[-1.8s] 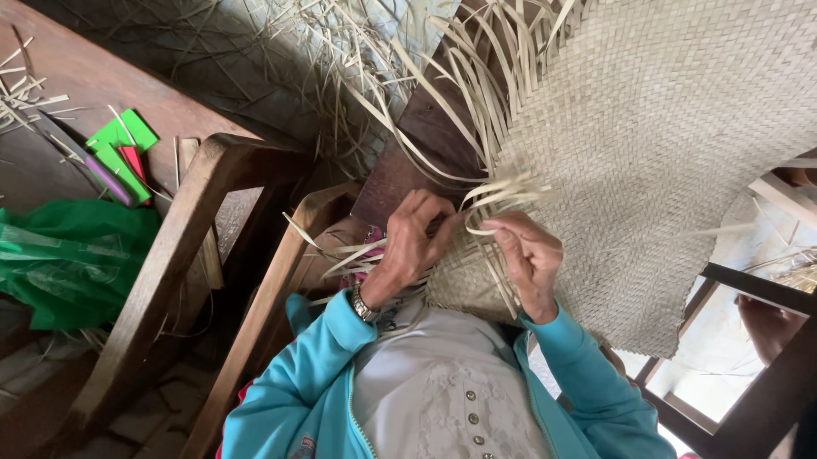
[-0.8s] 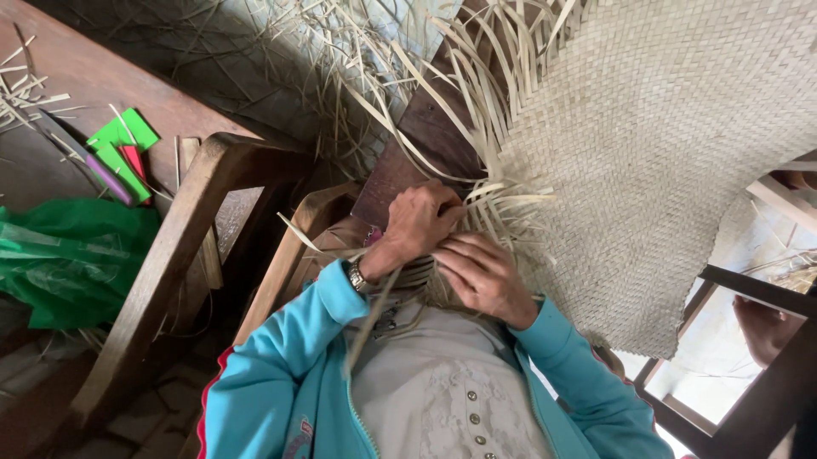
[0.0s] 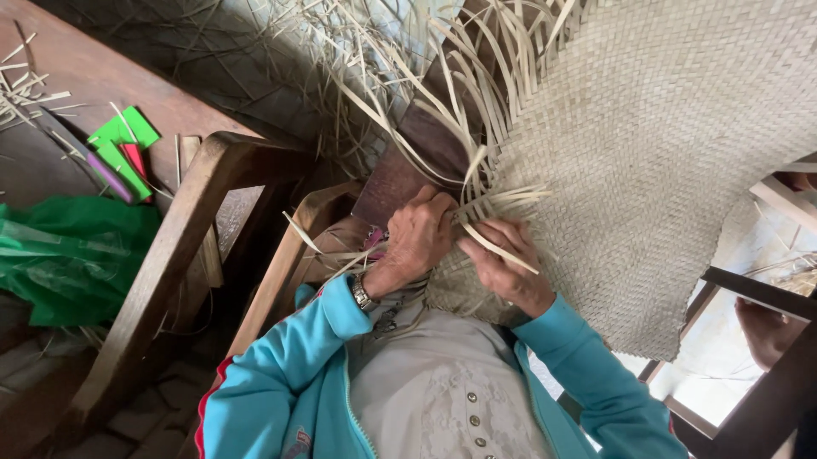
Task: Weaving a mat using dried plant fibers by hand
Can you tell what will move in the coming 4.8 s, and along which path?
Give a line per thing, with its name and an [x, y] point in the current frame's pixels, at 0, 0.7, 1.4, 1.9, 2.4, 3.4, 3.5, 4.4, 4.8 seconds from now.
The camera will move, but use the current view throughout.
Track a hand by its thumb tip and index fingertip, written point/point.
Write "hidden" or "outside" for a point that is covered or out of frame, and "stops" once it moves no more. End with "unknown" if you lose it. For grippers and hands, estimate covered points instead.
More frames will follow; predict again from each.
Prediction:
left hand: [447, 214]/[451, 211] [458, 222]/[456, 220] [464, 229]/[461, 221] [465, 228]/[463, 221] [467, 220]/[462, 221] [465, 226]/[459, 221] [464, 224]/[458, 220] [467, 216]/[461, 220] [463, 213]/[455, 214]
right hand: [466, 244]/[457, 241] [477, 226]/[474, 227] [489, 222]/[481, 214] [492, 227]/[483, 221] [499, 199]/[506, 199] [471, 203]/[468, 204] [476, 203]/[469, 204] [488, 204]/[491, 208] [501, 191]/[501, 188]

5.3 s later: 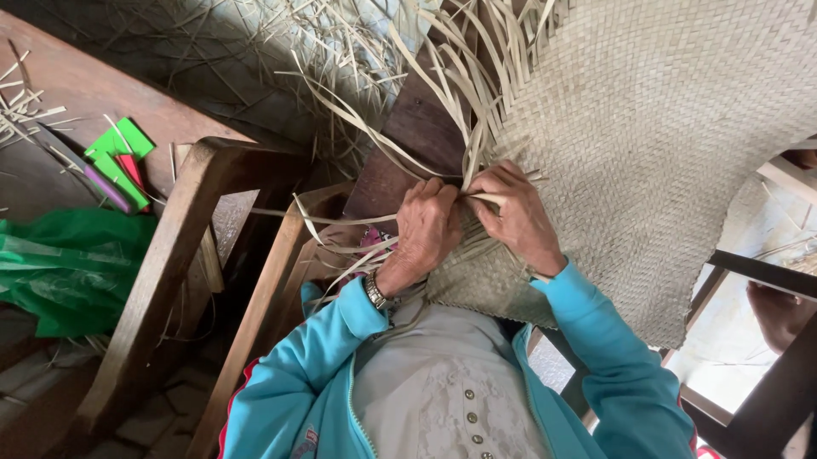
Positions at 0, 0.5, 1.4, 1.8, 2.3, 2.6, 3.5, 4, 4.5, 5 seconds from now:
left hand: [452, 210]/[451, 208] [454, 206]/[449, 210] [472, 210]/[459, 212] [465, 209]/[462, 205] [470, 195]/[457, 207] [474, 193]/[464, 197] [479, 198]/[464, 203] [474, 193]/[463, 205] [478, 191]/[467, 200] [481, 190]/[472, 195]
right hand: [463, 198]/[465, 195] [475, 202]/[469, 201] [478, 195]/[470, 200] [476, 200]/[475, 185] [489, 213]/[487, 219] [491, 209]/[493, 209] [518, 175]/[501, 187] [488, 189]/[484, 185] [496, 217]/[488, 209] [493, 212]/[496, 204]

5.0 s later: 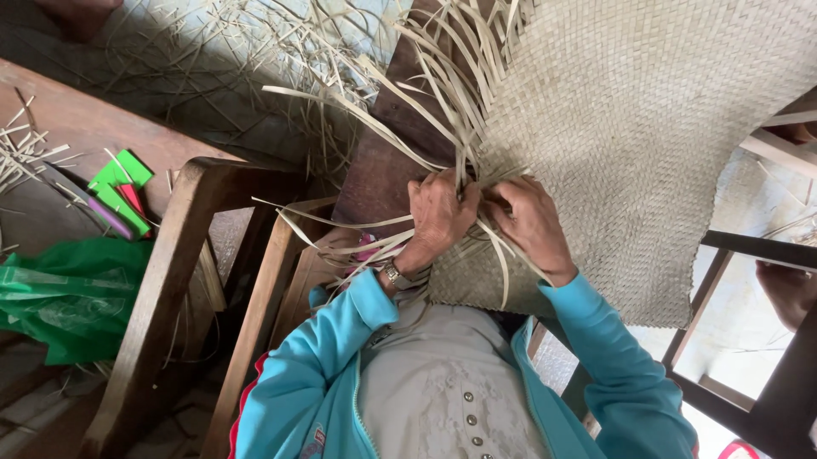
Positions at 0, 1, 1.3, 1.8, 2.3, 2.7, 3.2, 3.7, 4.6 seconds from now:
woven straw mat with loose fiber ends: [613, 138] [608, 134] [610, 132] [606, 134] [604, 135] stops
left hand: [470, 187]/[463, 193] [476, 194]/[469, 197] [477, 195]/[462, 202] [475, 192]/[465, 189] [476, 191]/[461, 197] [472, 186]/[466, 182] [470, 168]/[451, 195] [455, 195]/[452, 192] [449, 193]/[450, 199]
right hand: [484, 206]/[485, 197] [489, 203]/[490, 210] [635, 175]/[546, 210] [478, 184]/[474, 169] [487, 191]/[480, 173] [477, 190]/[474, 178] [453, 236]/[453, 230] [477, 227]/[467, 222] [438, 271]/[422, 256]

